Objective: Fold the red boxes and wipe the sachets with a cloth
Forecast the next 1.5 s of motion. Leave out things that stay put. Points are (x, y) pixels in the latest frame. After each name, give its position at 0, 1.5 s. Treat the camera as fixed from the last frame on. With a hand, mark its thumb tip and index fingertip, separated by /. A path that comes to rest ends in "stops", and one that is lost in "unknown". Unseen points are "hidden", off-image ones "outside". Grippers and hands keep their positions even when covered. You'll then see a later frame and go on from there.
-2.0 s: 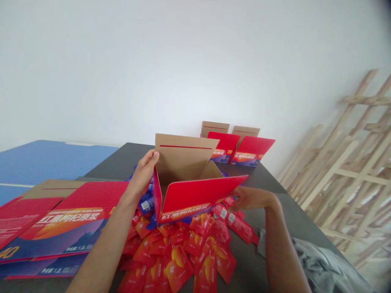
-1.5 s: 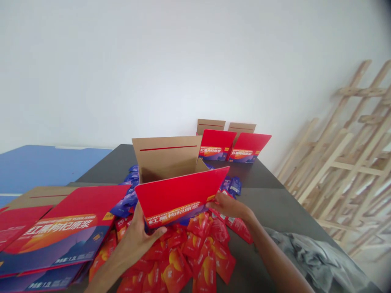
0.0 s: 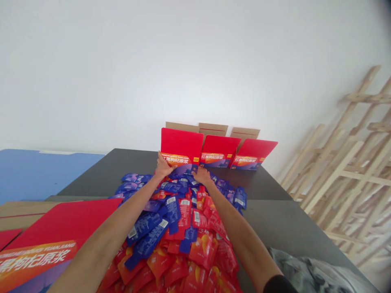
left hand: (176, 166)/(161, 152) (177, 175)/(175, 171)
right hand: (192, 172)/(197, 168) (187, 178)/(188, 175)

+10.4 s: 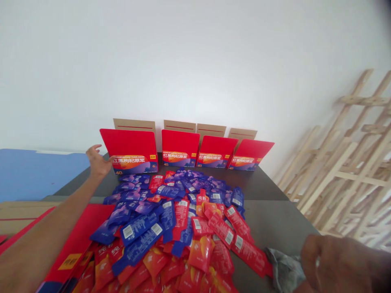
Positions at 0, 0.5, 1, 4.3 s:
red cardboard box: (132, 149) (137, 147) (141, 144) (156, 127)
red cardboard box: (70, 240) (70, 240) (70, 240) (131, 187)

